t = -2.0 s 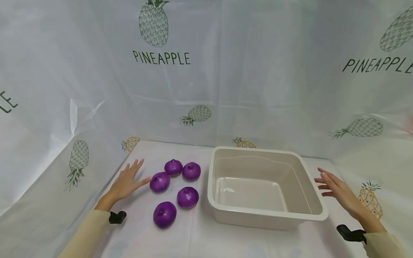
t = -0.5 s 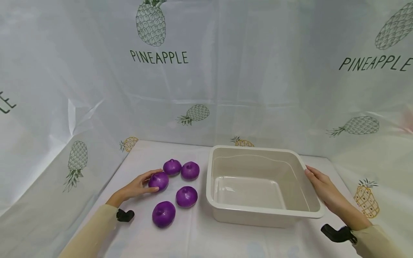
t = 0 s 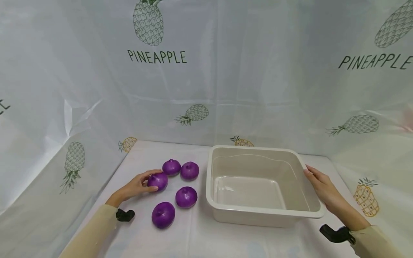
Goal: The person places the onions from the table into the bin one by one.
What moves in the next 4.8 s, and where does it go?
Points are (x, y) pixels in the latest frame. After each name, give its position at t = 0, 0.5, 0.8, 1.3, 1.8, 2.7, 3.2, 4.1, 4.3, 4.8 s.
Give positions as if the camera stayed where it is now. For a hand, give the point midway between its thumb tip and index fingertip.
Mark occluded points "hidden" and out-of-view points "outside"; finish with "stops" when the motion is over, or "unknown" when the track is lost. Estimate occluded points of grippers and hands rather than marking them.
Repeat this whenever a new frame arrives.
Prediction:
purple onion: (157, 182) (157, 173) (163, 160) (186, 148) (219, 145) (272, 179) (278, 198) (277, 203) stops
left hand: (158, 182) (158, 173) (164, 162) (189, 148) (224, 147) (279, 185) (284, 208) (288, 206) (288, 191) (258, 151)

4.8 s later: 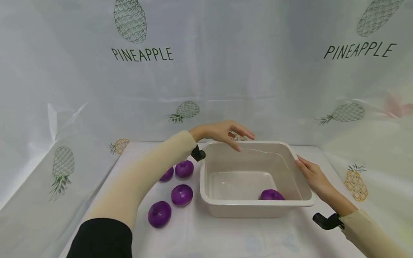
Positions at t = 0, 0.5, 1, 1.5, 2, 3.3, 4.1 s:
purple onion: (167, 175) (167, 175) (167, 175) (167, 175) (163, 172) (161, 168) (179, 145)
left hand: (250, 145) (211, 135) (179, 141) (169, 159) (167, 169) (165, 168) (183, 148)

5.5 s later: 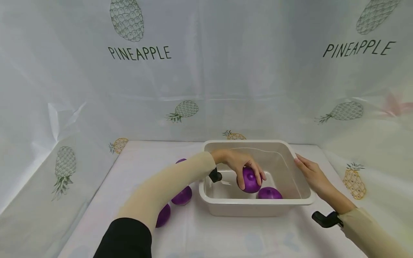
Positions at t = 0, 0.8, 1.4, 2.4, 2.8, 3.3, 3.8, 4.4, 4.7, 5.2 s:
purple onion: (250, 180) (250, 194) (246, 196) (242, 196) stops
left hand: (255, 189) (253, 208) (248, 208) (252, 167) (231, 144) (203, 141) (191, 151) (188, 167) (187, 171) (187, 173)

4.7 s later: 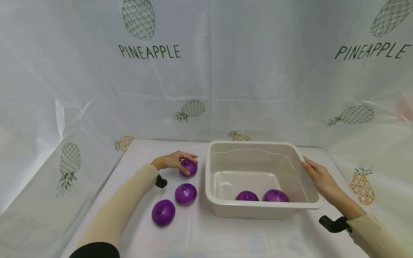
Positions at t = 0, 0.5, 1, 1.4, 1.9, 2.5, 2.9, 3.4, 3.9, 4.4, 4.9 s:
purple onion: (188, 168) (189, 168) (189, 167) (188, 155) (196, 141) (228, 153) (241, 165) (237, 179) (236, 190) (230, 195) (228, 196)
left hand: (193, 170) (193, 172) (193, 172) (192, 161) (199, 148) (232, 162) (244, 175) (240, 189) (239, 201) (233, 206) (231, 205)

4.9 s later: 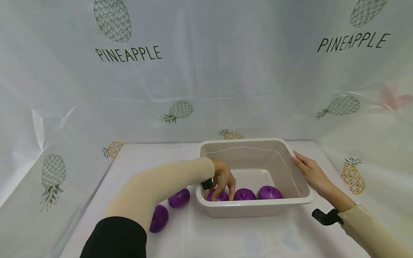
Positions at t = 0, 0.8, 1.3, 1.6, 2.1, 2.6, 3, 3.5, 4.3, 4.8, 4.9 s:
purple onion: (158, 219) (158, 219) (158, 219) (158, 219) (158, 219) (158, 219) (154, 217) (153, 216) (150, 194) (165, 166) (168, 161)
left hand: (222, 206) (225, 191) (222, 160) (205, 149) (165, 186) (155, 218) (153, 224) (154, 222) (150, 195) (166, 166) (170, 160)

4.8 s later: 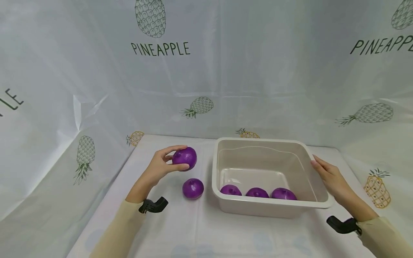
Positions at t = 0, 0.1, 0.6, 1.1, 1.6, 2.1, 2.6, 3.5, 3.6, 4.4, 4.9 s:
purple onion: (185, 158) (188, 153) (219, 134) (255, 137) (278, 152) (283, 163) (283, 172) (281, 179) (280, 179) (275, 180) (275, 180)
left hand: (187, 158) (191, 152) (225, 132) (266, 136) (290, 153) (294, 166) (293, 175) (289, 181) (289, 181) (265, 138) (213, 141)

